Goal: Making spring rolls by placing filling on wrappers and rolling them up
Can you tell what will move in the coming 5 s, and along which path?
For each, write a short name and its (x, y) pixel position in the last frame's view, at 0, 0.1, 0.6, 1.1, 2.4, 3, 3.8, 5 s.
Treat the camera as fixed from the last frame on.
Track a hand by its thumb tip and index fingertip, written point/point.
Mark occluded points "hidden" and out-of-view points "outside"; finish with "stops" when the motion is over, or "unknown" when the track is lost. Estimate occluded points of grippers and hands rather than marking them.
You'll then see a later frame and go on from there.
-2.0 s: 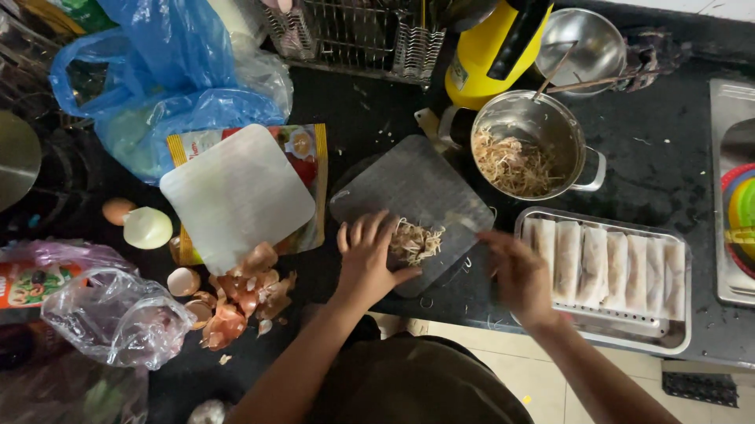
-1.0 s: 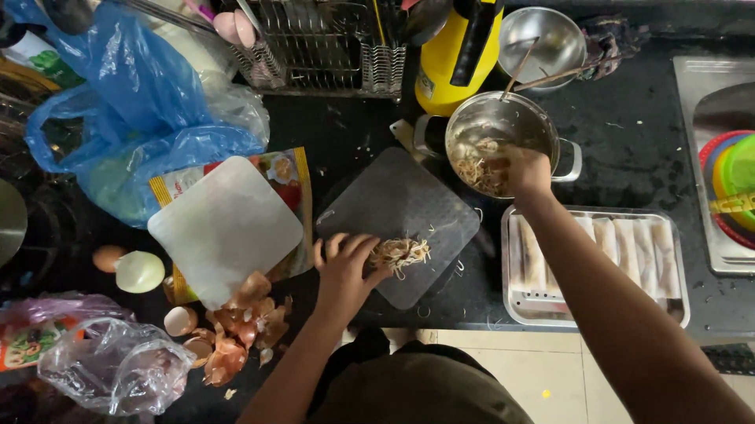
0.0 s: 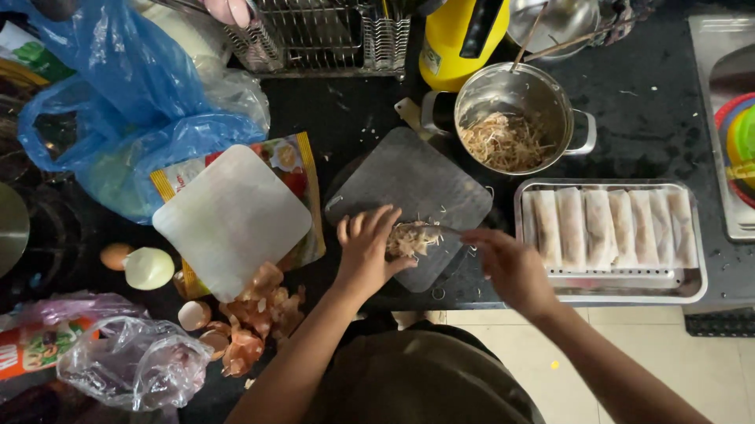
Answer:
metal spoon: (441, 228) (450, 227) (506, 157) (509, 164) stops
portion of shredded filling: (413, 240) (414, 239) (417, 238) (415, 234) (411, 230) (404, 226) hidden hidden
left hand: (416, 268)/(396, 211) (415, 265)/(400, 217) (404, 256)/(404, 228) (399, 247)/(399, 225) (373, 230)/(373, 218) (382, 232)/(383, 229) (407, 219)/(410, 206) (400, 228)/(391, 215)
right hand: (478, 245)/(465, 236) (476, 246)/(464, 238) (501, 202)/(507, 169) (417, 242)/(422, 221) (435, 278)/(439, 259) (419, 246)/(422, 242) (411, 220)/(411, 209) (416, 231)/(421, 220)

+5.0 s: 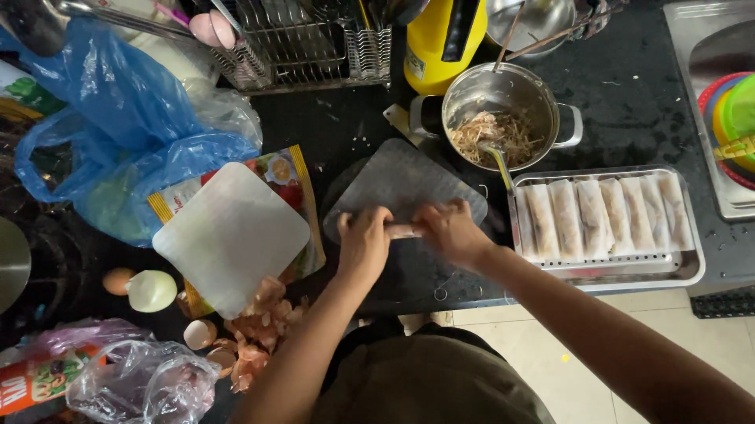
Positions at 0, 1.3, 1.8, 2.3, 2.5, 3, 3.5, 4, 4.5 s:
rice paper spring roll wrapper: (403, 206) (404, 199) (394, 201) (386, 204) (384, 206) (382, 206) (386, 202) (394, 200) (394, 200)
left hand: (397, 231)/(387, 219) (436, 250)/(447, 203) (436, 250)/(438, 220) (372, 251)/(360, 222) (346, 249)/(336, 239) (351, 237)/(346, 235) (371, 237)/(347, 222) (383, 245)/(389, 225) (391, 245)/(401, 227)
right hand: (413, 233)/(417, 222) (467, 213)/(469, 224) (450, 222)/(454, 223) (412, 250)/(413, 215) (393, 260)/(396, 210) (361, 266)/(357, 231) (380, 259)/(395, 220) (404, 271)/(403, 229) (408, 269)/(404, 241)

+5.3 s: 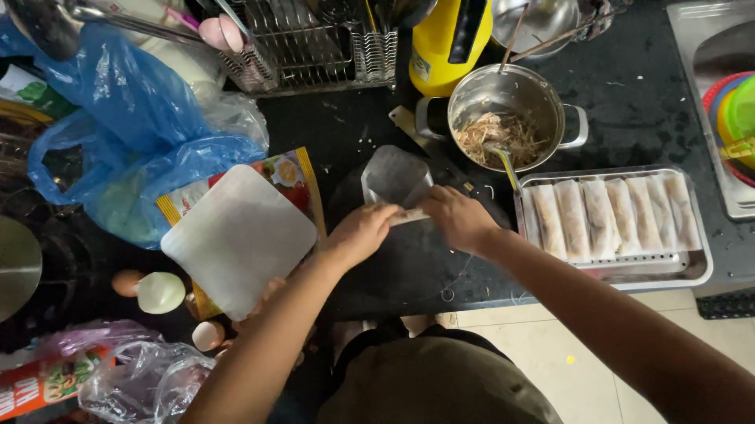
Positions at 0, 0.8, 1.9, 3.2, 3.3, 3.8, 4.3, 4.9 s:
rice paper spring roll wrapper: (400, 200) (399, 197) (411, 199) (484, 229) (505, 241) (597, 234) (621, 209) (627, 211)
left hand: (390, 223)/(401, 211) (381, 222)/(376, 203) (388, 208)/(395, 194) (498, 231)/(493, 220) (520, 238)/(510, 216) (534, 251)/(526, 244) (362, 241)/(356, 230) (317, 268)/(311, 243)
right hand: (428, 213)/(420, 212) (428, 210)/(430, 205) (426, 210)/(428, 196) (508, 222)/(490, 226) (538, 229)/(514, 232) (628, 245)/(616, 246) (643, 214)/(649, 211) (592, 205)/(585, 195)

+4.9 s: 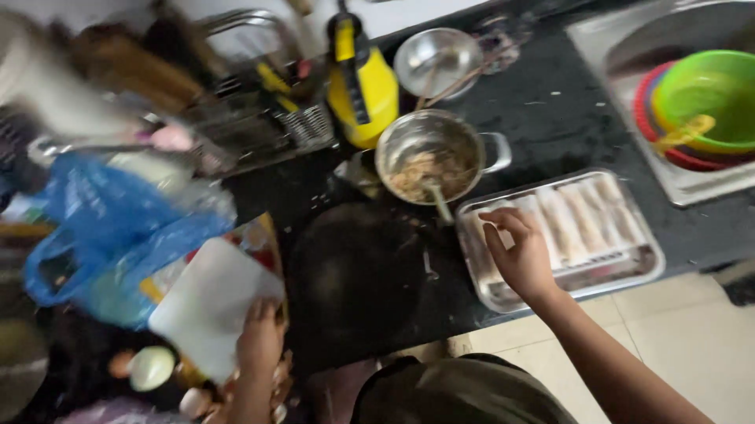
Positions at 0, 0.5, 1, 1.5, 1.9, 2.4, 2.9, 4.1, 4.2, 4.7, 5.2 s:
metal spoon: (438, 198) (434, 196) (441, 169) (462, 152) (432, 171) (458, 159) (466, 164) (394, 236) (383, 251) (404, 237) (434, 193)
rice paper spring roll wrapper: hidden (214, 304) (212, 303) (323, 261) (347, 255) (352, 263) (345, 254) stops
portion of shredded filling: hidden hidden hidden hidden hidden hidden (436, 162) (360, 243) (348, 265) (350, 281) (349, 283)
left hand: (285, 323)/(276, 300) (272, 318)/(260, 302) (241, 308)/(238, 309) (354, 300)/(349, 281) (365, 312)/(375, 295) (367, 311)/(355, 280) (265, 305)/(251, 292) (370, 307)/(320, 262) (370, 303)/(315, 261) (370, 306)/(333, 267) (358, 309)/(333, 268)
right hand: (488, 226)/(480, 219) (442, 232)/(427, 219) (452, 176)/(442, 166) (467, 138)/(466, 140) (437, 157)/(433, 162) (484, 179)/(470, 153) (501, 187)/(479, 161) (414, 223)/(408, 223) (397, 239)/(391, 243) (411, 239)/(406, 251) (461, 229)/(438, 201)

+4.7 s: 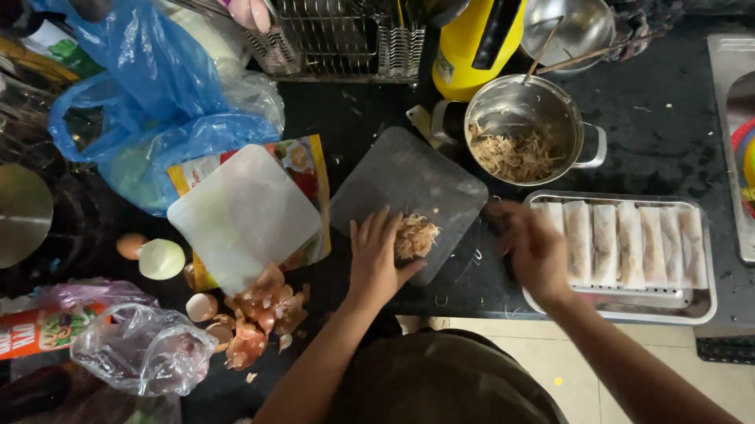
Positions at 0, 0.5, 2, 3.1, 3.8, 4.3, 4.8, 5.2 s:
metal spoon: (493, 210) (526, 171) stops
left hand: (424, 267)/(400, 216) (407, 266)/(393, 217) (421, 249)/(421, 214) (386, 252)/(378, 226) (388, 245)/(387, 237) (373, 255)/(384, 240) (377, 215)/(382, 206) (403, 234)/(398, 220)
right hand: (511, 215)/(499, 225) (548, 219)/(535, 182) (432, 239)/(436, 222) (473, 190)/(473, 187) (427, 233)/(437, 225) (415, 290)/(417, 273) (400, 215)/(401, 211) (403, 193)/(399, 184)

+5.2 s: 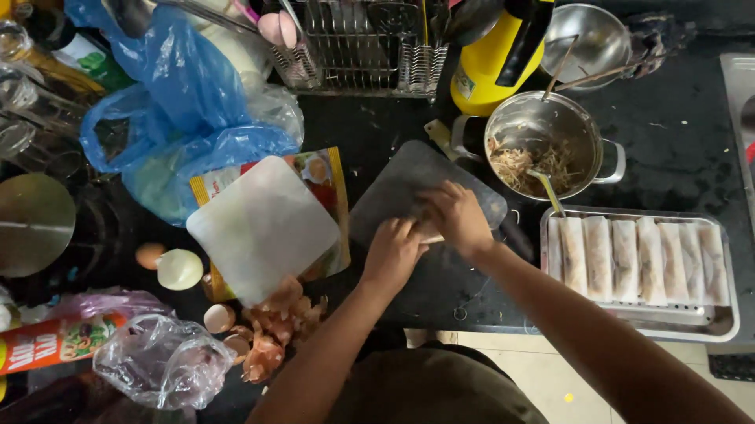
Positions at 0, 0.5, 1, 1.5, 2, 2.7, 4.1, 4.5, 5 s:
rice paper spring roll wrapper: (422, 205) (425, 207) (426, 208) (427, 202) (424, 198) (412, 199) (400, 203) stops
left hand: (425, 247)/(420, 233) (427, 252)/(420, 234) (420, 236)/(412, 228) (429, 252)/(430, 221) (444, 245)/(439, 206) (457, 252)/(458, 208) (428, 261)/(432, 217) (392, 254)/(374, 221) (380, 228)/(375, 237)
right hand: (427, 206)/(423, 197) (434, 250)/(430, 229) (438, 226)/(443, 217) (448, 240)/(456, 234) (484, 206)/(484, 223) (470, 218)/(473, 212) (442, 227)/(439, 209) (414, 248)/(434, 207) (398, 260)/(413, 218)

